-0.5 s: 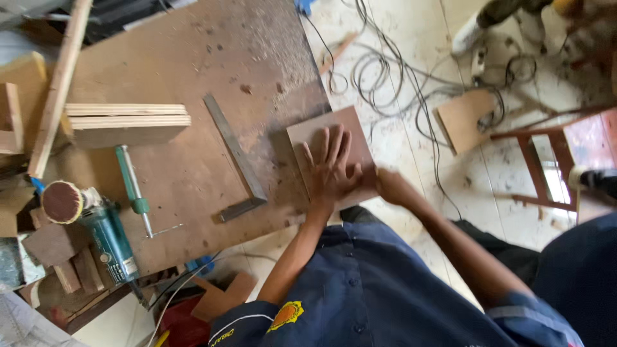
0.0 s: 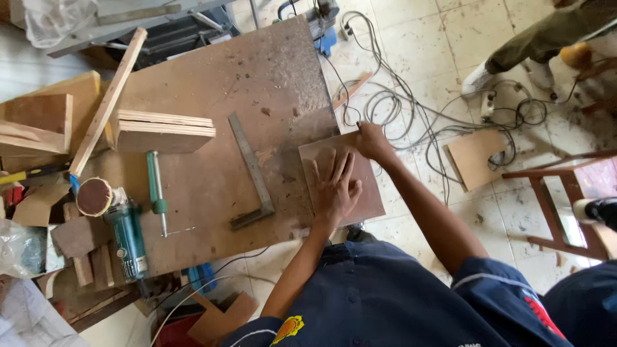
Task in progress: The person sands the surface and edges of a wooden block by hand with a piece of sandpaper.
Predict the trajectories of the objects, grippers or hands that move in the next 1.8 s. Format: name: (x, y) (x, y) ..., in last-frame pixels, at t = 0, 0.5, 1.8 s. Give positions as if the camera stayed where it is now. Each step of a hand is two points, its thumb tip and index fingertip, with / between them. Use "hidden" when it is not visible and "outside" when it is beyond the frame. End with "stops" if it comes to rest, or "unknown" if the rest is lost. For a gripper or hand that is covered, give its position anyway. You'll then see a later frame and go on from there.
small piece of sandpaper: (359, 135) (377, 186) (382, 204)
left hand: (359, 185)/(354, 155) (357, 184)/(350, 154) (343, 179)/(334, 155)
right hand: (361, 137)/(359, 138) (375, 184)/(373, 180) (380, 196)/(378, 194)

